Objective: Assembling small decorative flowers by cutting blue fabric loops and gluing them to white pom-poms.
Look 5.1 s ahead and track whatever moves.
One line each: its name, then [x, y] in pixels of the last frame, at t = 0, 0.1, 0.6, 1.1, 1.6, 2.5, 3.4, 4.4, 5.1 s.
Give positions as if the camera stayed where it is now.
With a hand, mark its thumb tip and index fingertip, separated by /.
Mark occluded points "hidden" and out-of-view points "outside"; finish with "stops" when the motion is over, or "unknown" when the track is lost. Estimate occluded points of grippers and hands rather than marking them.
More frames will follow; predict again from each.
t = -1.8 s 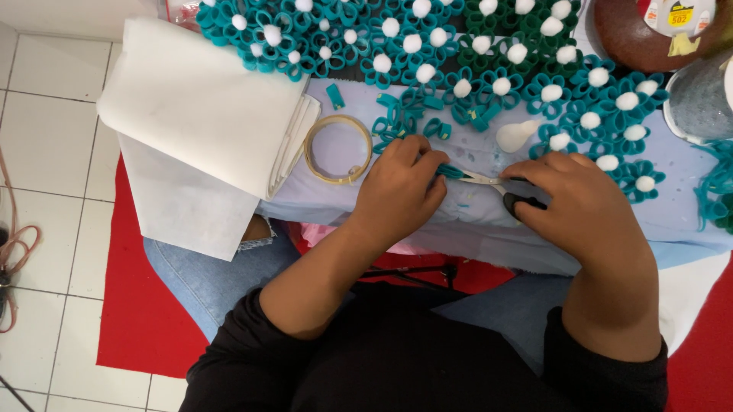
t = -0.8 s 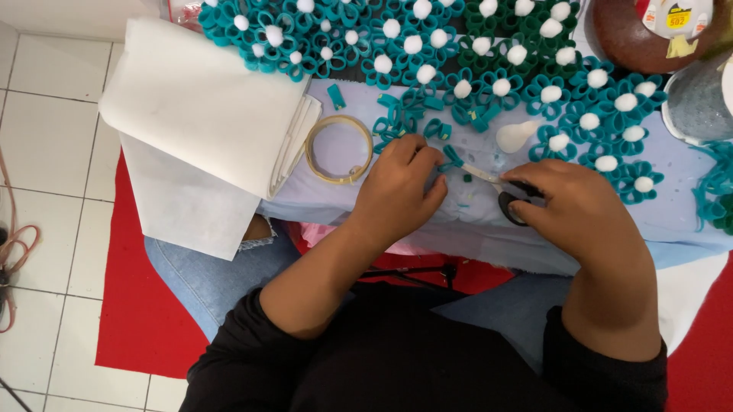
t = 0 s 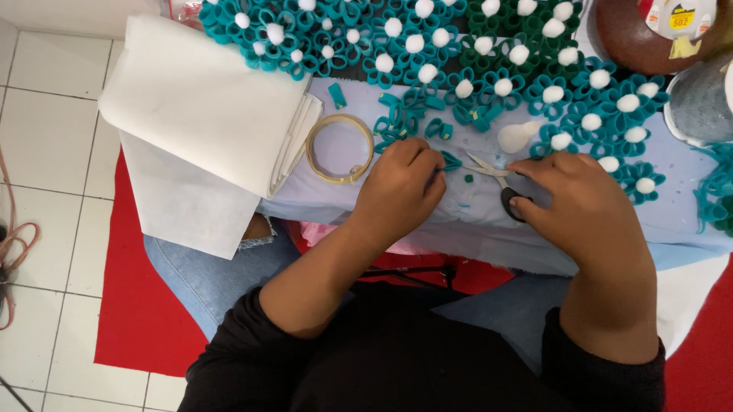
black-handled scissors: [504, 176] [505, 177] [517, 167] stops
left hand: [440, 175]/[441, 164] [439, 175]/[442, 166] [433, 179]/[446, 149] [435, 173]/[450, 148] [438, 172]/[452, 149] [436, 170]/[451, 148] [435, 168]/[453, 145] [445, 177]/[456, 138] [444, 172]/[455, 139]
right hand: [514, 203]/[513, 164] [516, 203]/[512, 164] [535, 190]/[538, 173] [473, 177]/[473, 166] [475, 174]/[468, 168] [471, 165]/[476, 162] stops

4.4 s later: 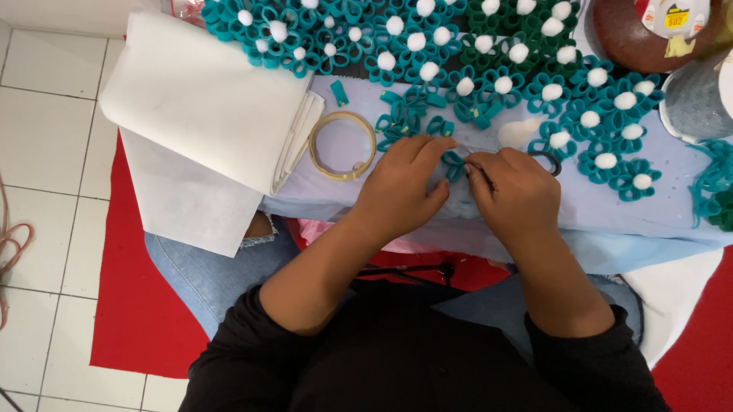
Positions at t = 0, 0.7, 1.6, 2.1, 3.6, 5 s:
teal felt loop: [438, 126] [438, 126] [438, 126] [436, 122] [475, 167] [475, 169]
left hand: [446, 173]/[457, 135] [444, 169]/[455, 135] [434, 160]/[452, 132] [421, 148]/[424, 119] [464, 153]/[465, 152] [460, 172]/[462, 162]
right hand: [472, 159]/[474, 158] [471, 159]/[473, 158] [529, 155]/[518, 152] [524, 143]/[530, 141] [477, 164]/[483, 155] [486, 175]/[488, 170]

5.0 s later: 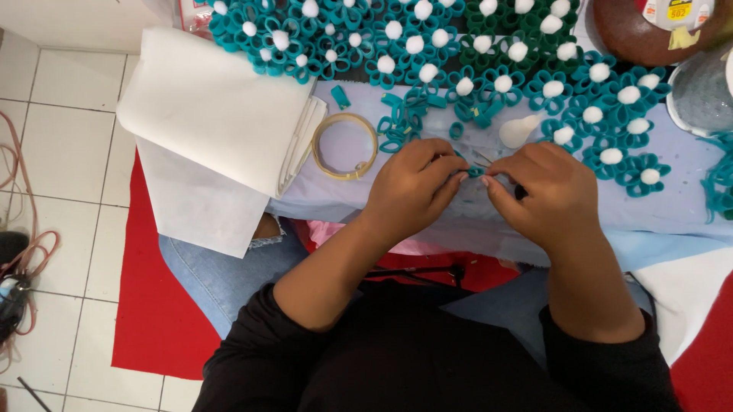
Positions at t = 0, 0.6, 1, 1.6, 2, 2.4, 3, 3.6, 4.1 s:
small white glue bottle: [518, 132] [518, 132] [521, 128] [536, 147] [515, 162] [510, 162] [511, 162] [504, 162] [505, 162]
left hand: [462, 174]/[463, 165] [457, 164]/[462, 153] [462, 179]/[463, 156] [453, 173]/[455, 146] stops
right hand: [489, 177]/[491, 172] [485, 166]/[496, 172] [509, 140]/[548, 118] [515, 156]/[526, 127] [519, 176]/[523, 153] [517, 173]/[518, 150] [519, 173]/[520, 149] [514, 174]/[515, 149] [512, 173]/[515, 149]

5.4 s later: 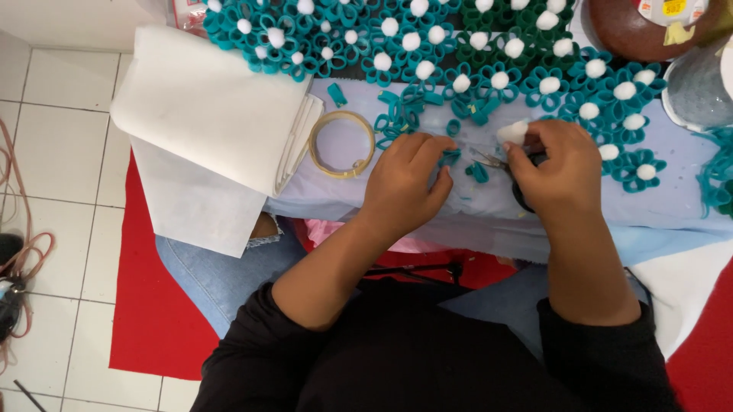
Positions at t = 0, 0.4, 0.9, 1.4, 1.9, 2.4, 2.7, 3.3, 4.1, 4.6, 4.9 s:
teal felt loop: [478, 172] [478, 172] [475, 169] [464, 171] [460, 170] [466, 170] [459, 172] stops
left hand: [444, 169]/[453, 143] [437, 164]/[446, 143] [444, 163]/[455, 144] [447, 163]/[454, 146] [445, 162]/[453, 148] [446, 161]/[454, 151] [440, 159]/[452, 149] [457, 165]/[457, 150] [463, 169]/[451, 160] [462, 167]/[442, 168] [461, 170]/[444, 163]
right hand: [510, 150]/[525, 136] [536, 160]/[558, 167] [478, 177]/[486, 175] [463, 178]/[478, 184] [459, 180]/[475, 184] [467, 185]/[484, 182] [472, 177]/[475, 180] [484, 177]/[478, 171] [480, 171]/[473, 168] stops

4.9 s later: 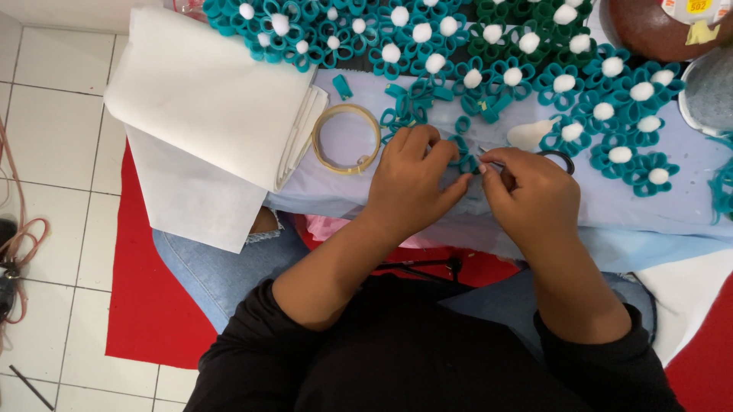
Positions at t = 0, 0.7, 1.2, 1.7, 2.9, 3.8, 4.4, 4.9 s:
teal felt loop cluster: [463, 156] [465, 156] [466, 158] [463, 157] [450, 141] stops
teal felt loop: [467, 165] [466, 163] [466, 165] [457, 164] [433, 169] [433, 169] hidden hidden
teal felt loop: hidden hidden hidden hidden [470, 98] [461, 125] [471, 163] [477, 163]
left hand: [470, 165]/[453, 158] [459, 171]/[458, 145] [449, 166]/[456, 153] [438, 158]/[443, 149] [402, 128]/[430, 128] [426, 140]/[444, 114] [460, 165]/[461, 144] [437, 150]/[454, 148]
right hand: [490, 160]/[486, 158] [562, 139]/[568, 138] [601, 124]/[606, 123] [588, 120]/[593, 121] [464, 152]/[480, 115] [489, 157]/[472, 125] [482, 168]/[490, 150] [491, 162]/[495, 150]

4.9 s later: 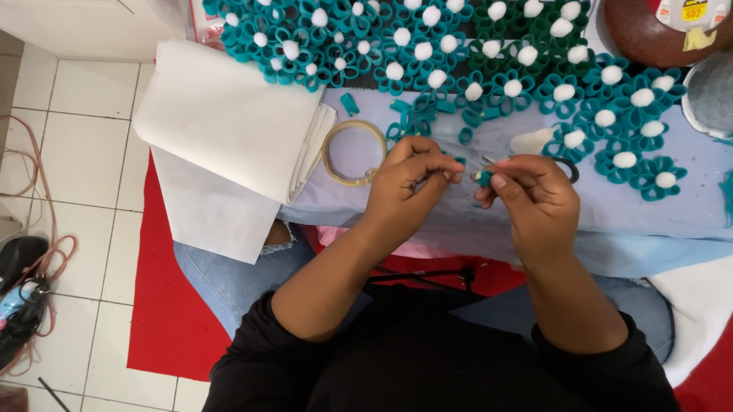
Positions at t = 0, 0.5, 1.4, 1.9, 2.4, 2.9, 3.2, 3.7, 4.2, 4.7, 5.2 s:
teal felt loop: [483, 177] [476, 183] [472, 180] [468, 183] [471, 170] [476, 172] [471, 173] [473, 172] [472, 172] [473, 161] [469, 164]
left hand: [443, 166]/[460, 164] [463, 178]/[466, 169] [458, 176]/[459, 169] [457, 172]/[456, 169] [454, 169]/[455, 164] [460, 175]/[461, 168] [458, 174]/[458, 168] [454, 172]/[457, 166] [456, 172]/[460, 166] [442, 162]/[455, 157] [456, 167]/[453, 149]
right hand: [497, 176]/[501, 165] [487, 181]/[492, 168] [480, 184]/[485, 168] [473, 188]/[474, 180] [483, 175]/[494, 163] [485, 176]/[499, 168] [470, 177]/[472, 168] [482, 177]/[492, 167] [475, 173]/[476, 174] [486, 162]/[481, 163] [485, 165]/[483, 160]

